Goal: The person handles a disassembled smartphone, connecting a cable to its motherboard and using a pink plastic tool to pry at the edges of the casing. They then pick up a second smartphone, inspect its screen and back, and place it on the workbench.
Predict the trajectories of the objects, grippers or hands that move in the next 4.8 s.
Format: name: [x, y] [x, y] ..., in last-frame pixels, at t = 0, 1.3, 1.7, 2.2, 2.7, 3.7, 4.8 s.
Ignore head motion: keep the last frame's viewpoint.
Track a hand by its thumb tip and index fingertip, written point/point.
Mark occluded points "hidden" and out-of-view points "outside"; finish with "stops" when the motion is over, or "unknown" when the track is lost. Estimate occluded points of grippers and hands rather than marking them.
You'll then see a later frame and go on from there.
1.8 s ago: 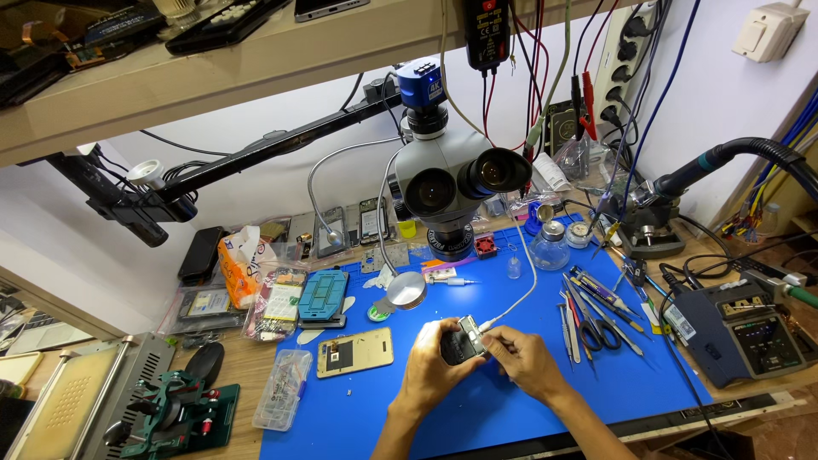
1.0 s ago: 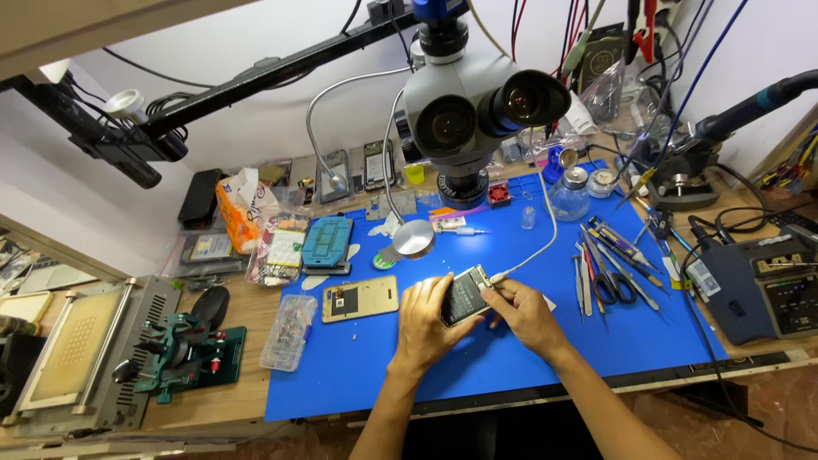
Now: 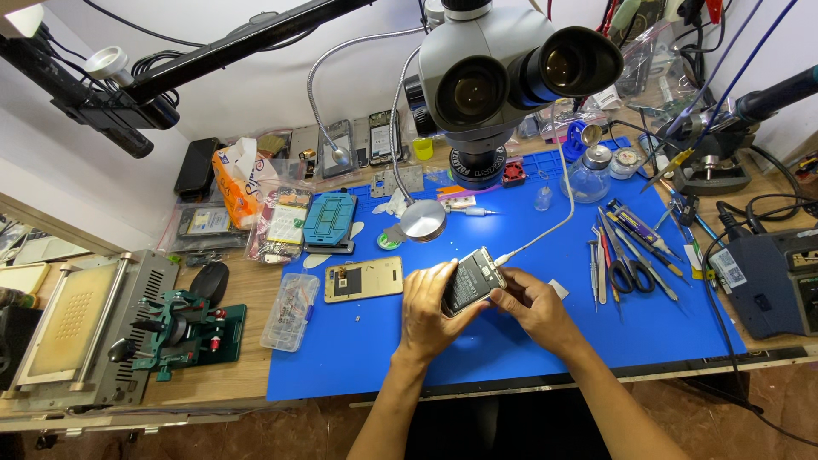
opened smartphone with exposed battery: [472, 281] [468, 278] [468, 278] [462, 305] [450, 301] [433, 304] [393, 296]
white charging cable: [570, 213] [570, 213] [570, 213] [551, 185] [592, 200] [583, 211] [549, 224]
left hand: [486, 304]/[457, 262] [480, 297]/[450, 260] [480, 296]/[450, 259] [445, 259]/[487, 300] [436, 253]/[473, 308] [429, 259]/[460, 318] [397, 241]/[414, 311]
right hand: [487, 289]/[483, 280] [486, 292]/[494, 307] [488, 293]/[492, 306] [529, 266]/[501, 282] [522, 271]/[496, 273] [487, 300]/[486, 320] [471, 311]/[480, 320]

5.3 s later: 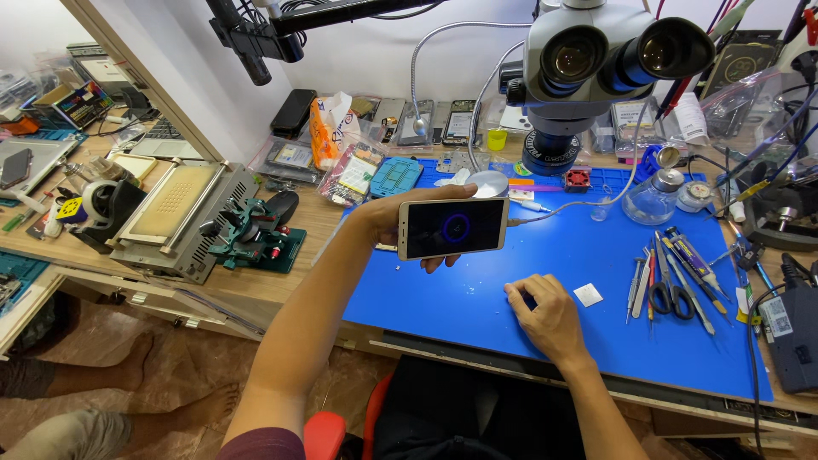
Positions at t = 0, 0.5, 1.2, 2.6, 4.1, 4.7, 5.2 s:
opened smartphone with exposed battery: [452, 227] [450, 229] [447, 230] [473, 271] [501, 256] [493, 251] [493, 248]
white charging cable: [613, 201] [618, 204] [622, 210] [640, 202] [620, 250] [618, 246] [608, 232]
left hand: [472, 178]/[463, 249] [473, 178]/[460, 253] [464, 188]/[474, 250] [480, 274]/[497, 258] [506, 290]/[490, 206] [504, 275]/[479, 230] [492, 252]/[470, 235]
right hand: [507, 286]/[511, 298] [507, 287]/[511, 298] [507, 285]/[511, 298] [508, 285]/[512, 300] [511, 287]/[518, 237] [516, 286]/[518, 239] [519, 261]/[513, 251]

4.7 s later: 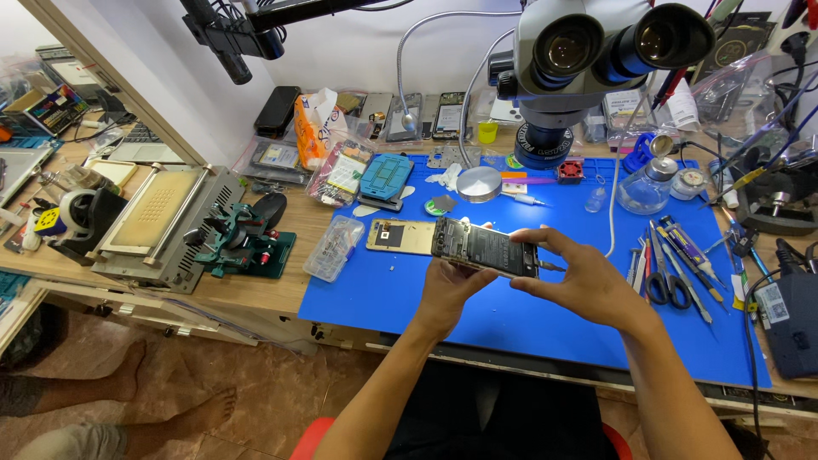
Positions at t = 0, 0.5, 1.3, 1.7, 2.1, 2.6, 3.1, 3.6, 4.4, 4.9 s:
opened smartphone with exposed battery: [486, 249] [485, 245] [493, 230] [491, 232] [486, 244] [482, 272] [499, 255] [496, 247] [502, 240] [502, 240]
white charging cable: [612, 239] [601, 224] [590, 213] [593, 209] [617, 223] [610, 233] [631, 232] [624, 234] [618, 236] [618, 236]
left hand: [498, 273]/[471, 227] [484, 249]/[461, 232] [460, 248]/[471, 229] [460, 247]/[470, 227] [479, 257]/[469, 236] [484, 290]/[469, 253] [457, 249]/[438, 216] [442, 255]/[448, 242] stops
right hand: [510, 285]/[511, 236] [512, 257]/[506, 248] [507, 257]/[524, 212] [502, 273]/[525, 212] [509, 260]/[518, 224] [498, 298]/[497, 256] [511, 282]/[511, 243] [506, 270]/[508, 241] [613, 279]/[630, 272] [582, 293]/[601, 282]

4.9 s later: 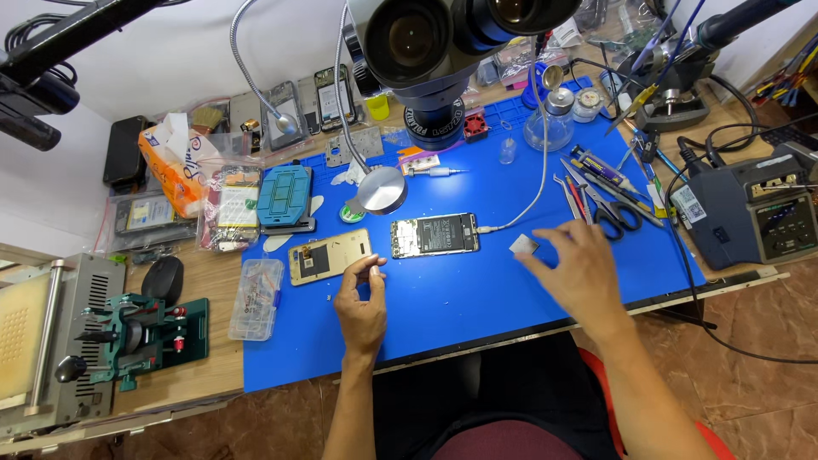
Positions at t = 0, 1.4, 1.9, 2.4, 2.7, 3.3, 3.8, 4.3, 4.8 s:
gold phone back cover: [330, 257] [339, 259] [369, 271] [369, 274] [371, 274] [388, 273] [396, 272] [403, 274] [404, 275]
small white square plate: [523, 247] [443, 206] [443, 206] [443, 206] [443, 206] [451, 204] stops
left hand: [373, 269]/[379, 257] [257, 281]/[248, 269] [351, 288]/[332, 247] [352, 292]/[335, 250] [354, 290]/[337, 249] [371, 289]/[354, 249] [378, 290]/[359, 249] [384, 289]/[366, 251] [385, 290]/[367, 251]
right hand: [523, 254]/[537, 236] [366, 234]/[373, 230] [404, 251]/[408, 251] [384, 260]/[385, 260] [386, 257]/[392, 252] [448, 199]/[454, 199] [414, 256]/[415, 255] [419, 258]/[427, 260] [432, 234]/[441, 240]

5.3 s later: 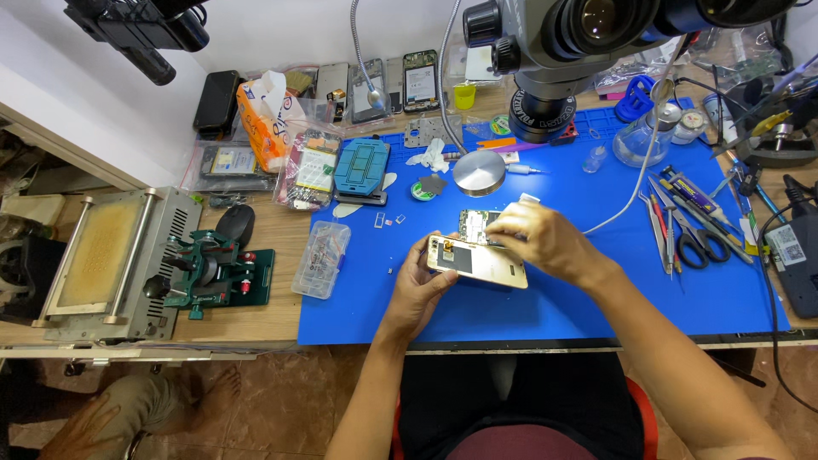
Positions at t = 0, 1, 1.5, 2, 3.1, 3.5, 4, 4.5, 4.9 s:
gold phone back cover: [477, 262] [481, 260] [474, 260] [465, 259] [446, 276] [467, 311] [469, 333] [483, 347] [479, 342]
pink-purple plastic brush: [515, 148] [515, 148] [515, 148] [515, 148] [546, 248] [532, 318] [532, 344] stops
left hand: [456, 274]/[438, 233] [463, 274]/[444, 229] [452, 273]/[436, 232] [444, 274]/[426, 233] [414, 278]/[410, 240] [438, 314]/[428, 266] [444, 339]/[425, 292] [456, 354]/[439, 298] [454, 349]/[436, 295]
right hand: [489, 235]/[488, 237] [519, 203]/[521, 202] [693, 221]/[695, 215] [633, 251]/[630, 249] [561, 259]/[551, 254] [552, 327]/[554, 332] [548, 351]/[556, 358] stops

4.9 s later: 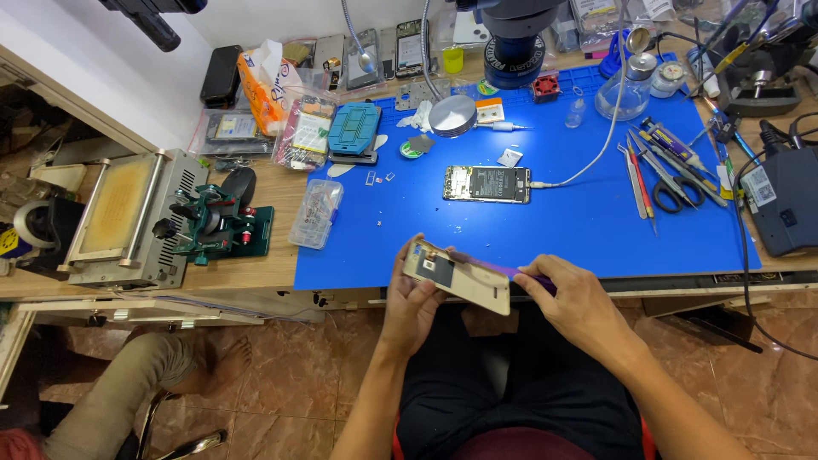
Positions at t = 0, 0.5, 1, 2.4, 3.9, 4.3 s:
gold phone back cover: [456, 277] [469, 280] [429, 255] [432, 254] [443, 295] [458, 303]
pink-purple plastic brush: [498, 268] [484, 256] [505, 257] [489, 268] [502, 242] [478, 245]
left hand: [431, 281]/[417, 237] [443, 280]/[432, 238] [403, 265]/[387, 227] [448, 274]/[396, 238] [398, 266]/[445, 244] [418, 259]/[479, 261]
right hand: [518, 279]/[527, 289] [497, 261]/[508, 268] [521, 269]/[527, 271] [505, 290]/[504, 288] [517, 247]/[514, 241] [496, 247]/[495, 242]

